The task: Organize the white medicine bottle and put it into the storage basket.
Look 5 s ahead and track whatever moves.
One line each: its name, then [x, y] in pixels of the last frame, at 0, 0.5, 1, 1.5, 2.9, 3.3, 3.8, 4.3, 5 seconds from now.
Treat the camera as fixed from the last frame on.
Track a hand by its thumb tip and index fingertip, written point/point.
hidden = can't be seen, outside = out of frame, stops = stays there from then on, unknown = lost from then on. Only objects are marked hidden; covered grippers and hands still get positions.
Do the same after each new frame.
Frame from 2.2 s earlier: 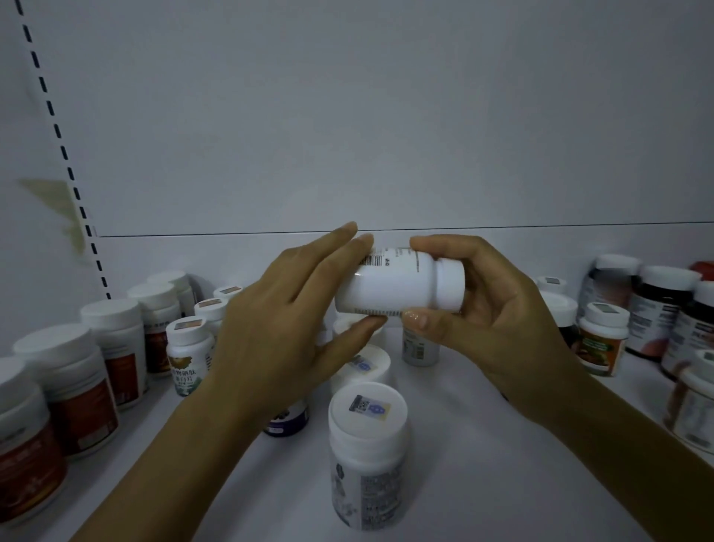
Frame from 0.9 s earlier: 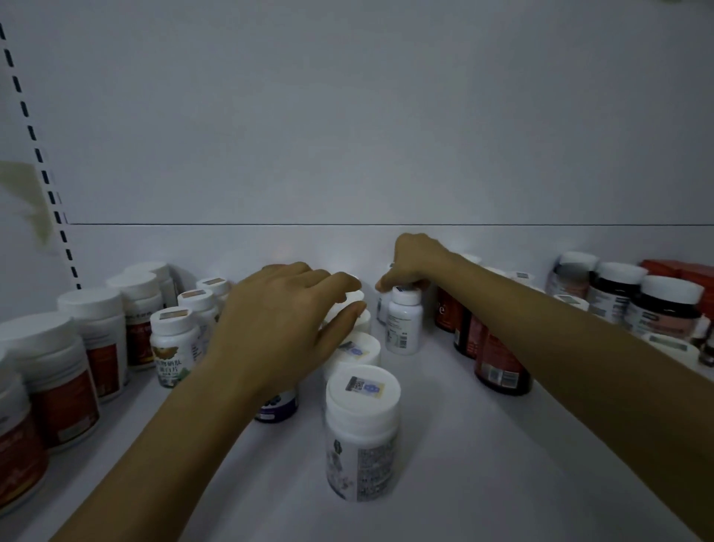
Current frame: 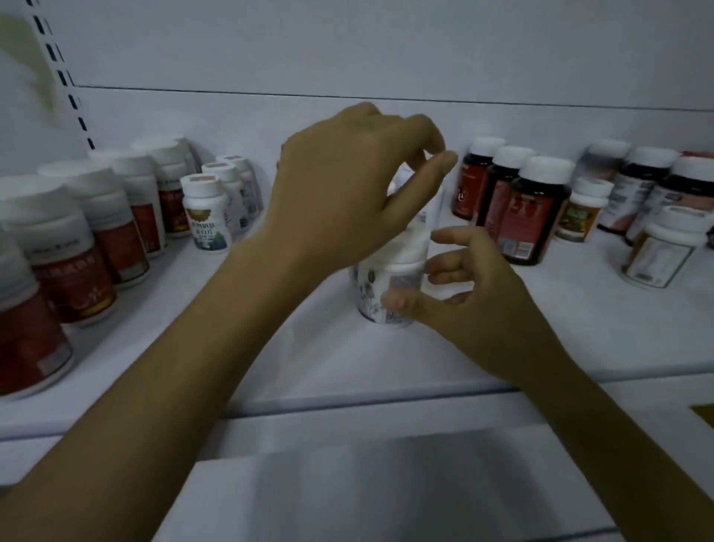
white medicine bottle with grey label: [389, 279] [403, 245] [433, 255] [436, 276] [400, 290] [394, 304] stops
white medicine bottle with grey label: [374, 219] [374, 219] [374, 219] [374, 219] [374, 219] [395, 131] [365, 196] [343, 213] [344, 228]
left hand: [451, 137]/[437, 141] [450, 309]/[386, 229] [438, 314]/[394, 233] [440, 326]/[403, 251] [427, 328]/[378, 245] [334, 228]/[317, 205] [316, 286]/[303, 205] [311, 280]/[300, 199] [322, 280]/[287, 189]
right hand: [397, 297]/[421, 232] [421, 275]/[400, 260] [440, 269]/[448, 223] [493, 229]/[439, 227] [328, 188]/[397, 192] [437, 62]/[469, 75] [456, 128]/[390, 103] [391, 199]/[366, 93] [416, 227]/[383, 150]

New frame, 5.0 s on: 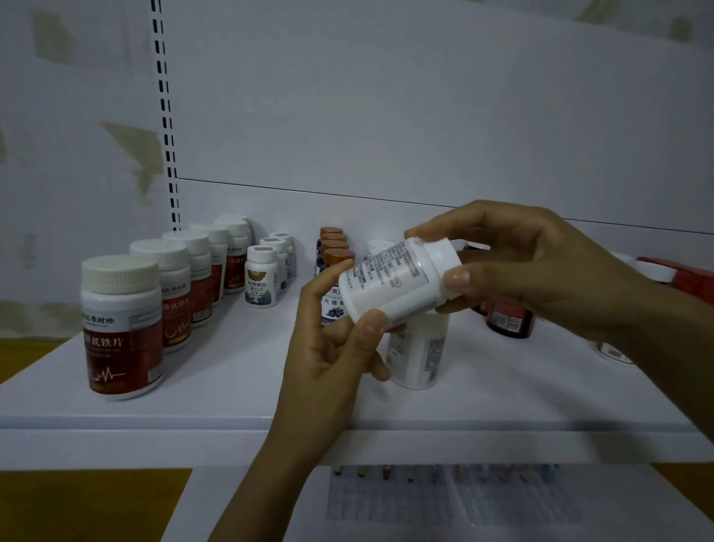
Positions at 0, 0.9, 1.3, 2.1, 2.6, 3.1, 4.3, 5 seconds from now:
white medicine bottle with grey label: [399, 283] [423, 254] [411, 284] [402, 292] stops
white medicine bottle with grey label: [389, 278] [389, 278] [389, 278] [393, 259] [399, 289] [464, 346] [447, 211] [395, 269]
left hand: [380, 315]/[354, 260] [440, 363]/[391, 287] [429, 354]/[398, 298] [391, 319]/[364, 277] [357, 281]/[366, 259] [436, 373]/[411, 268] [384, 258]/[400, 229] [359, 285]/[375, 268]
right hand: [439, 287]/[420, 242] [412, 219]/[428, 211] [378, 278]/[409, 275] [382, 238]/[413, 240] [454, 283]/[452, 259] [474, 360]/[474, 312] [456, 201]/[458, 179] [377, 270]/[401, 264]

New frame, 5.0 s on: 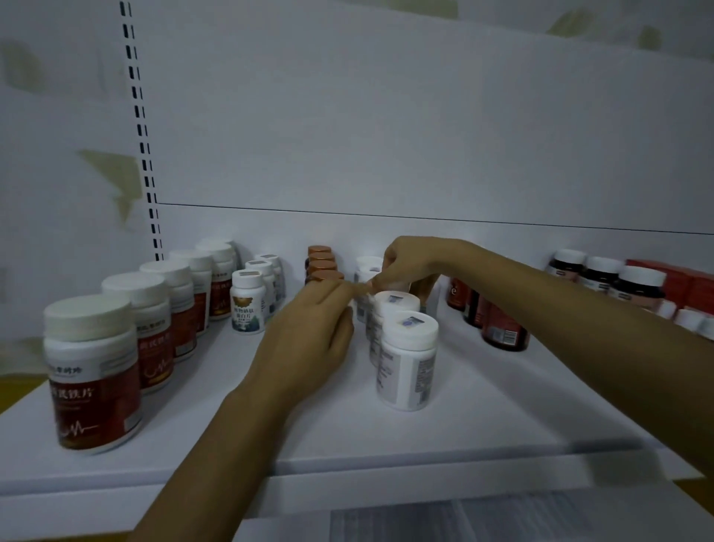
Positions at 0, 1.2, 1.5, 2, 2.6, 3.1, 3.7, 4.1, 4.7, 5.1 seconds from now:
white medicine bottle with grey label: hidden [380, 254] [394, 263] [407, 274] [410, 279] [405, 220] [378, 273] stops
white medicine bottle with grey label: [368, 269] [368, 269] [368, 269] [368, 269] [368, 269] [368, 269] [368, 269] [368, 269] [368, 215] [405, 272]
left hand: [348, 310]/[364, 290] [361, 280]/[326, 225] [363, 294]/[353, 244] [381, 298]/[360, 244] [382, 309]/[363, 250] [351, 292]/[339, 237] [348, 302]/[342, 280] [343, 307]/[339, 285] [354, 286]/[344, 243] [384, 301]/[371, 251]
right hand: [366, 289]/[391, 281] [408, 243]/[436, 249] [444, 251]/[406, 240] [438, 298]/[422, 237] [444, 279]/[421, 238] [415, 224]/[431, 199] [354, 277]/[389, 268] [348, 257]/[388, 255] [380, 214]/[395, 193] [447, 287]/[429, 240]

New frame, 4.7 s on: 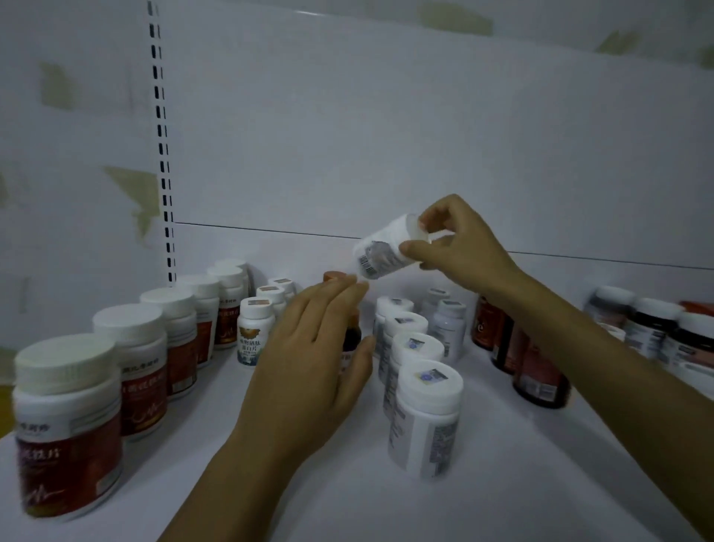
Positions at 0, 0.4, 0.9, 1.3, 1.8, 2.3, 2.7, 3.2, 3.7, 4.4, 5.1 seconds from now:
white medicine bottle with grey label: [390, 247] [429, 330] [439, 344] [435, 350] [438, 360] outside hidden hidden hidden hidden hidden
left hand: [370, 331]/[362, 279] [405, 357]/[392, 294] [406, 365]/[397, 296] [399, 350]/[422, 303] [421, 379]/[438, 330] outside unknown
right hand: [403, 244]/[421, 221] [484, 348]/[460, 283] [480, 352]/[474, 297] [475, 373]/[486, 323] [474, 368]/[496, 310] outside unknown

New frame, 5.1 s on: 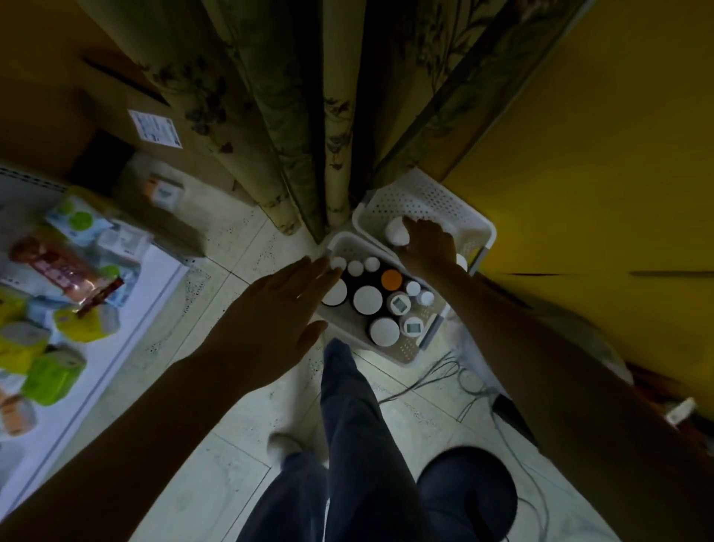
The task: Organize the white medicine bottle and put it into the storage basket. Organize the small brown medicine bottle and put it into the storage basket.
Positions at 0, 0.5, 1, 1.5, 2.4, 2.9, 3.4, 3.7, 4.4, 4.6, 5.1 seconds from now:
white medicine bottle with grey label: [399, 231] [361, 323] hidden hidden hidden hidden hidden hidden hidden hidden hidden
left hand: [321, 325]/[331, 268] [229, 441]/[208, 375] unknown
right hand: [396, 243]/[408, 212] [282, 389]/[281, 332] unknown

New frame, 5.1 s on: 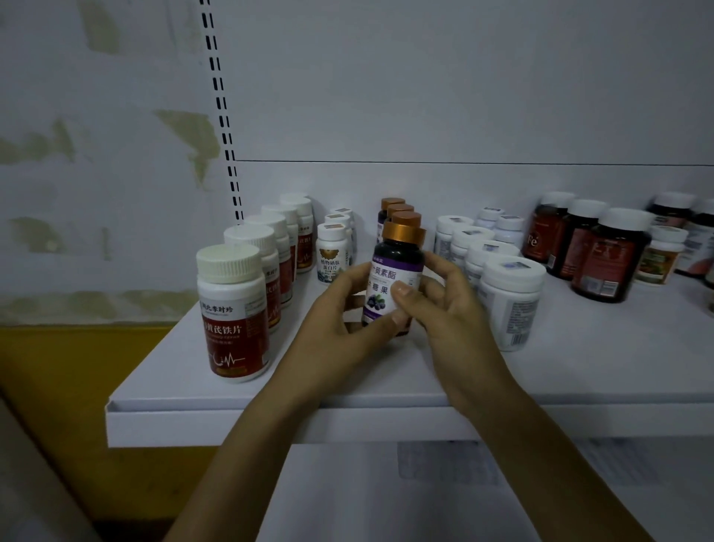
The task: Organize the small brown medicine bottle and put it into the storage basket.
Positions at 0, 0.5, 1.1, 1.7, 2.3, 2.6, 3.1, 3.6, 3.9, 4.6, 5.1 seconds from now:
small brown bottle with purple label and copper cap: [394, 277] [395, 290] [420, 241] stops
small brown bottle with purple label and copper cap: [406, 220] [406, 220] [406, 220] [394, 179] [385, 282] [381, 301] [382, 310] [361, 308] [369, 188] [402, 252] [401, 250]
left hand: [403, 313]/[385, 261] [419, 322]/[393, 274] [420, 300]/[392, 263] [408, 252]/[349, 180] [403, 315]/[377, 262] [393, 344]/[396, 283] [401, 343]/[371, 264] [406, 353]/[357, 288] [418, 339]/[341, 245] [415, 327]/[381, 283] [417, 317]/[383, 275]
right hand: [394, 287]/[411, 245] [392, 276]/[371, 226] [394, 190]/[409, 177] [421, 153]/[412, 137] [390, 293]/[399, 246] [396, 309]/[418, 248] [377, 317]/[408, 261] [347, 264]/[354, 253] [365, 143]/[378, 138] [389, 212]/[420, 206] [386, 197]/[423, 197]

